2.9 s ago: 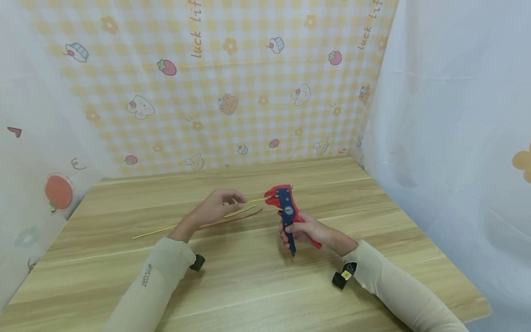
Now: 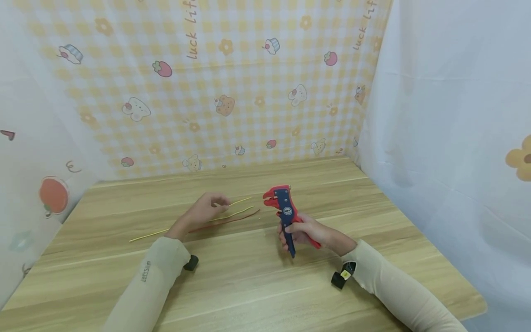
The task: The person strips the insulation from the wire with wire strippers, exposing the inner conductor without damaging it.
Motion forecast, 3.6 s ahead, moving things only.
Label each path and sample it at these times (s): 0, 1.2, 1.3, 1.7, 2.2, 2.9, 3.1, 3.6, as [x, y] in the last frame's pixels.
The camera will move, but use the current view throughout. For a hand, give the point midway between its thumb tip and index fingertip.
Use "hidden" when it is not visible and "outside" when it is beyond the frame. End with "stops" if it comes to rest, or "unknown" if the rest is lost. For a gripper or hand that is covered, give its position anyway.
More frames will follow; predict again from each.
red and blue wire stripper: [287, 213] [287, 214] [287, 214] [287, 215] [288, 213] [292, 204] [291, 201] [292, 195]
left hand: [225, 208] [219, 211] [219, 212] [218, 209] [219, 207] [235, 204] [238, 202] [240, 203]
right hand: [279, 231] [277, 232] [277, 232] [277, 231] [278, 228] [282, 217] [281, 215] [283, 203]

